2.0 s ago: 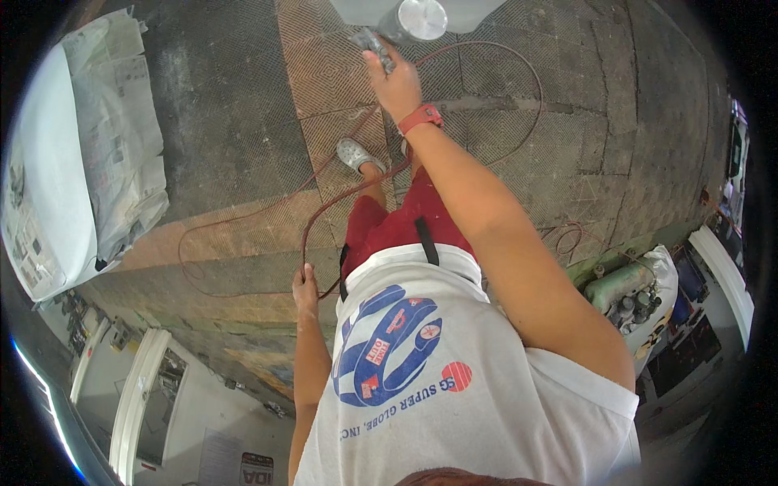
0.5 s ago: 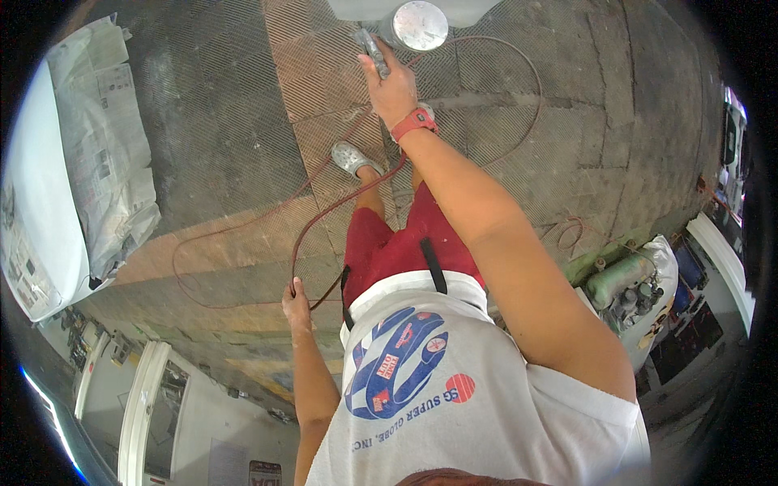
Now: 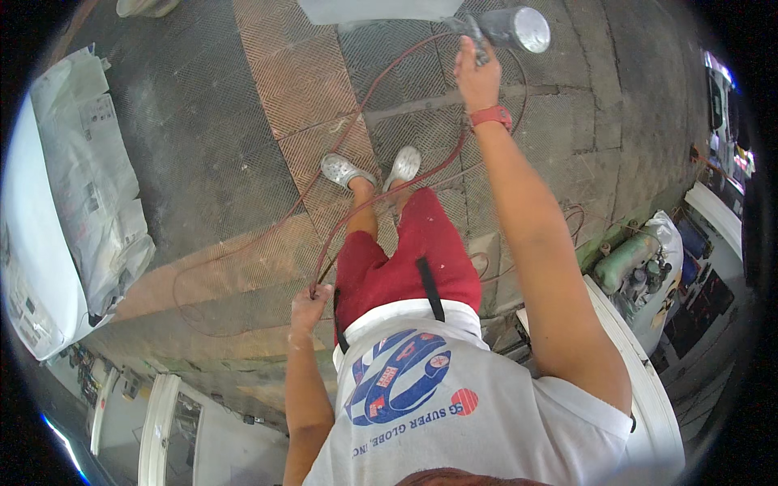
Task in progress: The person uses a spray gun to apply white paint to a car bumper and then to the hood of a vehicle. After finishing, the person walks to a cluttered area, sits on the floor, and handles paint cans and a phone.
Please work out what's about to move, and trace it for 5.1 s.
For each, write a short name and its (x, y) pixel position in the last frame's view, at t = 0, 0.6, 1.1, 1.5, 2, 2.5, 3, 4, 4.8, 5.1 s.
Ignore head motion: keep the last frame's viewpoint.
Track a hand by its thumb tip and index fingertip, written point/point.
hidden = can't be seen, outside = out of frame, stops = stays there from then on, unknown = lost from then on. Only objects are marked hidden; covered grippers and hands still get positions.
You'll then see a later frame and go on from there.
metal spray gun with paint cup: (496, 32) (523, 48) (393, 42) (460, 48) (515, 58) (402, 51) (449, 60) (399, 56) (480, 62) (479, 60)
long red air hose: (340, 224) (342, 203) (321, 146) (353, 113) (369, 101) (352, 116) (357, 114) (351, 118) (359, 116) (358, 114)
left hand: (331, 289)/(321, 292) (308, 269)/(291, 273) (275, 165)/(254, 165) (303, 112)/(280, 99) (321, 94)/(301, 79) (307, 98)/(283, 87) stops
right hand: (460, 40)/(464, 39) (506, 46)/(487, 52) (376, 65)/(369, 48) (454, 59)/(437, 51) (512, 57)/(492, 57) (383, 66)/(379, 52) (441, 67)/(426, 68) (377, 72)/(379, 55) (473, 63)/(460, 65) (468, 57)/(458, 57)

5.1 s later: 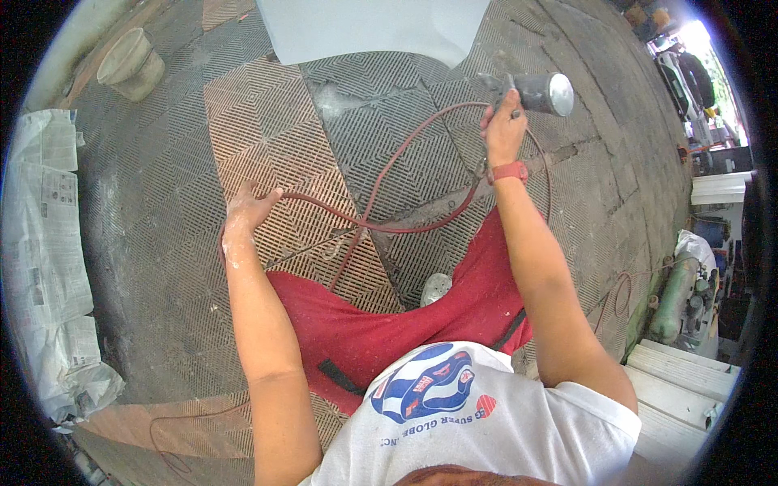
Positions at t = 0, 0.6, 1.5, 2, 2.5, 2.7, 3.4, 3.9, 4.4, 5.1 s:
metal spray gun with paint cup: (524, 94) (495, 105) (480, 126) (453, 109) (388, 113) (350, 117) (506, 103) (514, 89) (563, 26) outside
long red air hose: (362, 224) (348, 222) (319, 196) (296, 175) (276, 193) (271, 198) (348, 213) (358, 226) (381, 202) (386, 160)
left hand: (279, 193)/(249, 184) (261, 181)/(237, 178) (240, 172)/(210, 170) (252, 200)/(216, 189) (247, 205)/(213, 194) (242, 203)/(208, 194) (287, 162)/(262, 153) (284, 185)/(266, 187) (301, 188)/(280, 195) (342, 209)/(317, 203)
right hand: (510, 89)/(492, 101) (485, 109)/(463, 118) (466, 118)/(451, 117) (427, 98)/(450, 95) (357, 127)/(369, 96) (322, 139)/(333, 100) (486, 101)/(461, 114) (520, 79)/(492, 90) (571, 16)/(541, 28) outside

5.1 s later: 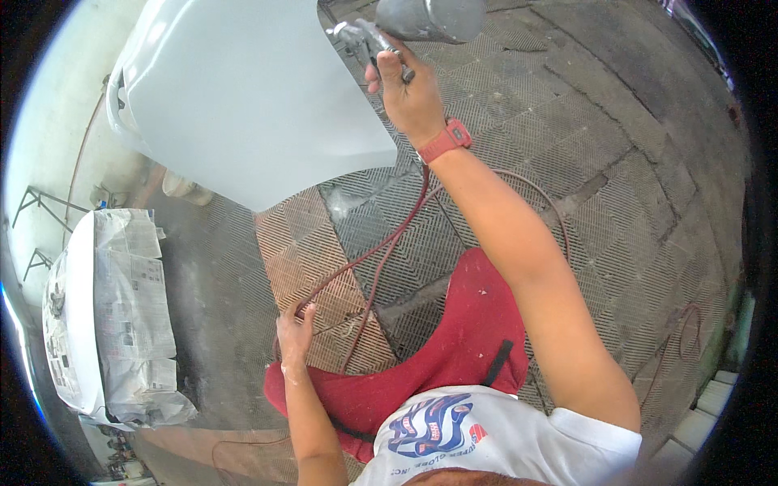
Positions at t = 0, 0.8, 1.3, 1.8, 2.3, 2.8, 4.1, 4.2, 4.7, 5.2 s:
metal spray gun with paint cup: (399, 29) (313, 46) (222, 225) (111, 189) (236, 248) (196, 233) (183, 238) (149, 225) (72, 135) (65, 142)
long red air hose: (353, 264) (342, 273) (260, 420) (220, 409) (180, 376) (161, 312) (146, 256) (148, 246) (146, 218) (160, 204)
left hand: (312, 308)/(301, 302) (291, 307)/(286, 306) (235, 470)/(244, 474) (217, 483)/outside (129, 421)/(138, 433) (114, 358)/(120, 363) (97, 283)/(102, 288) (99, 272)/(104, 276) (119, 225)/(123, 232) (131, 190)/(137, 192)
right hand: (380, 52)/(372, 33) (295, 68)/(316, 66) (200, 234)/(219, 243) (105, 184)/(120, 199) (225, 228)/(239, 241) (181, 209)/(216, 215) (177, 217)/(198, 224) (147, 211)/(163, 207) (66, 136)/(86, 137) (69, 125)/(95, 131)

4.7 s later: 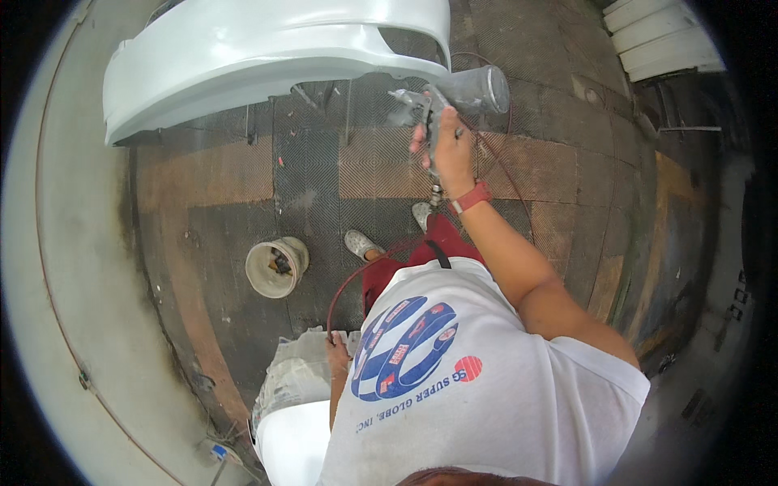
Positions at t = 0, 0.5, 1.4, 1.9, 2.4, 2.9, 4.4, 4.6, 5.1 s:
metal spray gun with paint cup: (447, 98) (481, 81) (520, 57) (455, 30) (445, 15) (495, 48) outside (544, 130) (592, 307)
long red air hose: (343, 286) (346, 249) (353, 242) (433, 216) (427, 208) (361, 203) (351, 180) (337, 201) (434, 163)
left hand: (337, 328)/(338, 335) (302, 298)/(299, 301) (324, 275)/(320, 275) (369, 242)/(364, 239) (355, 227)/(352, 223) (291, 223)/(292, 227) (288, 225)/(292, 231) (294, 226)/(293, 229) (407, 169)/(390, 157)
right hand: (447, 104)/(423, 117) (460, 78)/(447, 86) (498, 50)/(489, 69) (436, 51)/(451, 60) (425, 35)/(452, 58) (466, 40)/(464, 61) outside (511, 121)/(511, 118) (594, 283)/(587, 284)

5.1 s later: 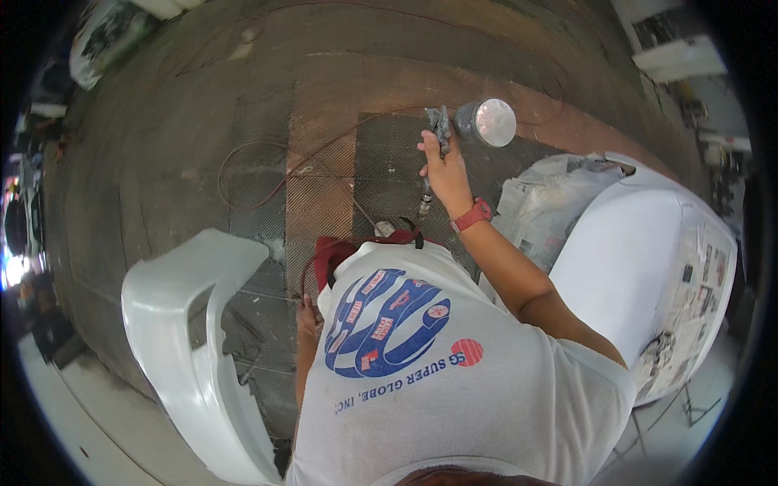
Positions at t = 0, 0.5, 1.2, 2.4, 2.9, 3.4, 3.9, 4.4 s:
metal spray gun with paint cup: (464, 124) (372, 12) outside outside (647, 17) (691, 65) (710, 123) (712, 146)
long red air hose: (311, 259) (488, 23) (582, 25) (627, 14) (644, 45) (667, 56) (651, 79) (663, 106)
left hand: (313, 293)/(306, 297) (378, 18)/outside outside outside (661, 22)/(661, 21) (667, 47)/(664, 52) (645, 53)/(637, 51) (658, 70)/(651, 64)
right hand: (423, 134)/(435, 123) (349, 60)/(357, 52) outside outside (630, 8)/(629, 14) (686, 53)/(687, 61) (709, 114)/(706, 118) (712, 138)/(709, 143)

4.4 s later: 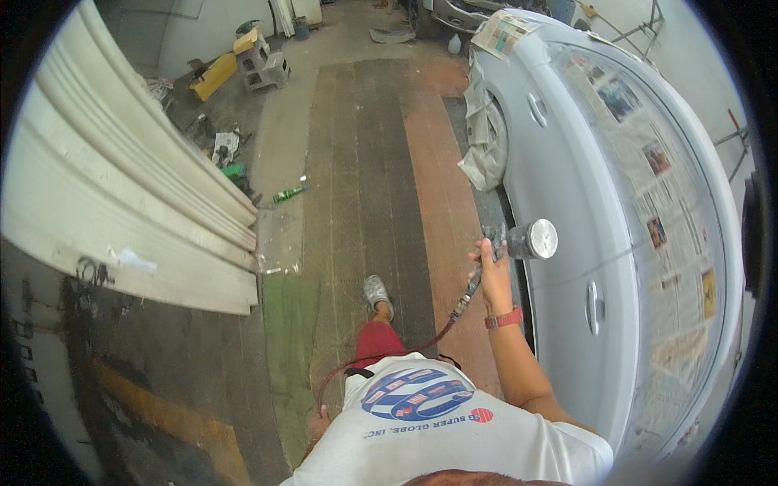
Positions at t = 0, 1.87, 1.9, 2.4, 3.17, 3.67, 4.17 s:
metal spray gun with paint cup: (514, 242) outside outside outside outside outside outside
long red air hose: (395, 354) (377, 72) (378, 70) (393, 60) (372, 23) outside outside
left hand: (326, 406)/(320, 414) (360, 73)/(357, 85) (363, 71)/(361, 83) (396, 60)/(398, 70) (390, 29)/(391, 33) outside/(417, 6) outside
right hand: (486, 240)/(489, 237) (421, 2)/(423, 5) (420, 2)/(422, 4) outside outside outside outside/(452, 1)

